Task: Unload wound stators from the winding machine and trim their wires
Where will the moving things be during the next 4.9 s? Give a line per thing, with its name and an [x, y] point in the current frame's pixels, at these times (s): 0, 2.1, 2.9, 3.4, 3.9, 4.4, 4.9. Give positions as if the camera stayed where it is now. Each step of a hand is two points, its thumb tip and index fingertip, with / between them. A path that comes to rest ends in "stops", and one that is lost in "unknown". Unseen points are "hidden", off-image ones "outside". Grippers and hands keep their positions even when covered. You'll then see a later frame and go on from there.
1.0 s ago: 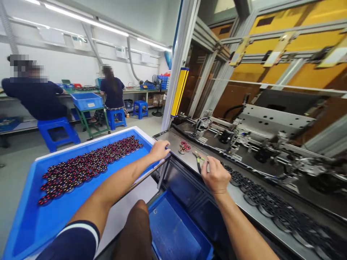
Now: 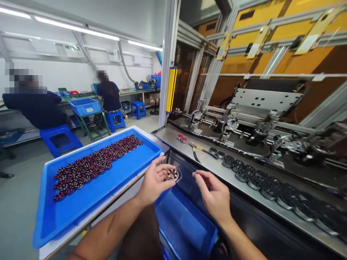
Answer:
copper-wound stator: [172, 174] [144, 229] [187, 251] [198, 250] outside [204, 259] [201, 259]
left hand: [174, 179]/[164, 157] [151, 259]/[147, 196] outside/[188, 227] outside/[203, 237] outside/[210, 247] outside/[210, 246] outside/[208, 247]
right hand: [197, 174]/[194, 173] [156, 244]/outside [203, 257]/outside outside outside [225, 259]/outside outside

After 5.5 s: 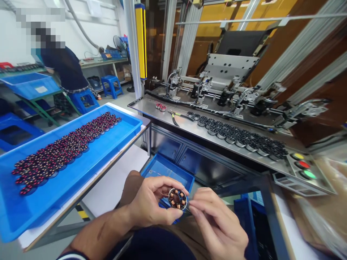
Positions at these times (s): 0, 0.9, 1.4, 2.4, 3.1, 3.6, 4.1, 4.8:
copper-wound stator: [177, 199] [185, 208] [188, 203] [190, 195] [195, 192] [189, 194] [186, 195] [193, 201]
left hand: [182, 214]/[184, 189] [192, 229]/[193, 202] [199, 225]/[190, 192] [182, 204]/[189, 187] [192, 207]/[191, 189] [193, 207]/[186, 184] [186, 204]/[188, 187] [191, 203]/[193, 201]
right hand: [193, 205]/[188, 206] [192, 228]/[184, 223] [199, 214]/[196, 212] [205, 195]/[201, 204] [207, 197]/[203, 206] [196, 190]/[193, 205] [194, 187]/[191, 205] [204, 204]/[218, 184]

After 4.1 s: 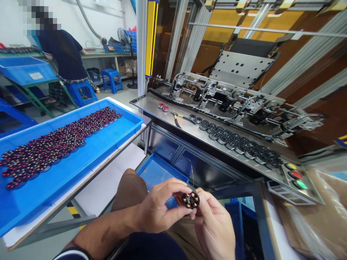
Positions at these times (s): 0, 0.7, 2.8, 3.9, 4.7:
copper-wound stator: [190, 200] [197, 206] [177, 189] [188, 182] [197, 198]
left hand: [190, 209]/[193, 192] [196, 209]/[196, 206] [181, 204]/[184, 182] [191, 198]/[184, 179] [201, 214]/[194, 184]
right hand: [198, 192]/[193, 209] [209, 211]/[226, 192] unknown

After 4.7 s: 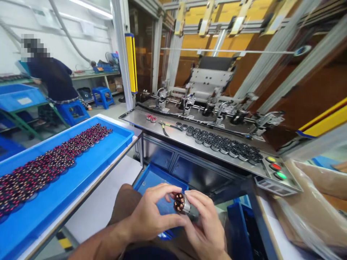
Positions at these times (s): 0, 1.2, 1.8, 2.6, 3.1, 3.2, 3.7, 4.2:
green-handled wire cutters: [165, 126] [165, 126] [165, 126] [164, 126] [169, 128] [170, 127] [166, 225] hidden
copper-wound stator: [182, 203] [170, 202] [165, 198] [135, 189] [124, 184] [125, 185] [142, 188] [165, 197]
left hand: [185, 218]/[179, 190] [168, 204]/[177, 194] [169, 207]/[171, 191] [136, 196]/[136, 181] [129, 191]/[128, 175] [129, 191]/[129, 176] [145, 194]/[145, 181] [170, 207]/[169, 189]
right hand: [184, 209]/[185, 197] [174, 209]/[179, 215] [182, 216]/[174, 213] [161, 127]/[163, 122] [164, 128]/[168, 131] [164, 125]/[170, 130] [176, 213]/[163, 225] unknown

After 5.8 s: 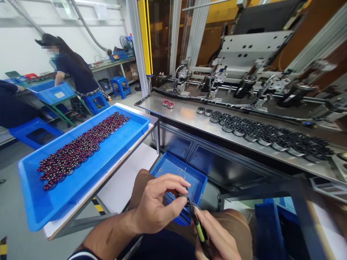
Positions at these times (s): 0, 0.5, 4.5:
green-handled wire cutters: [198, 227] [198, 225] [182, 107]
copper-wound stator: [183, 198] [186, 204] [111, 163]
left hand: [185, 197]/[188, 193] [187, 205]/[189, 199] [114, 165]/[111, 153]
right hand: [200, 232]/[191, 206] [200, 232]/[193, 204] [178, 112]/[180, 110]

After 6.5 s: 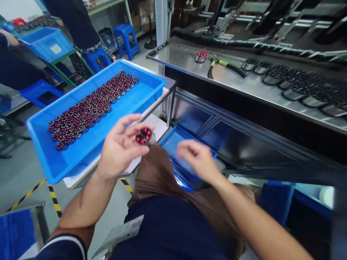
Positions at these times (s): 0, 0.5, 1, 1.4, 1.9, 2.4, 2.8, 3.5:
red-wound stator: [145, 136] [160, 162] [194, 179] [202, 183] [212, 178] [216, 182] [223, 191] [218, 188]
left hand: [153, 143]/[141, 112] [167, 173]/[160, 149] [196, 192]/[196, 162] [210, 202]/[204, 159] [218, 197]/[215, 155] [224, 206]/[226, 161] [221, 209]/[239, 177] [229, 226]/[231, 180]
right hand: [182, 144]/[181, 143] [198, 175]/[194, 172] [209, 188]/[210, 206] [233, 232]/[227, 231] [199, 216]/[194, 211] [240, 198]/[236, 218] [242, 225]/[235, 212] [254, 212]/[248, 224]

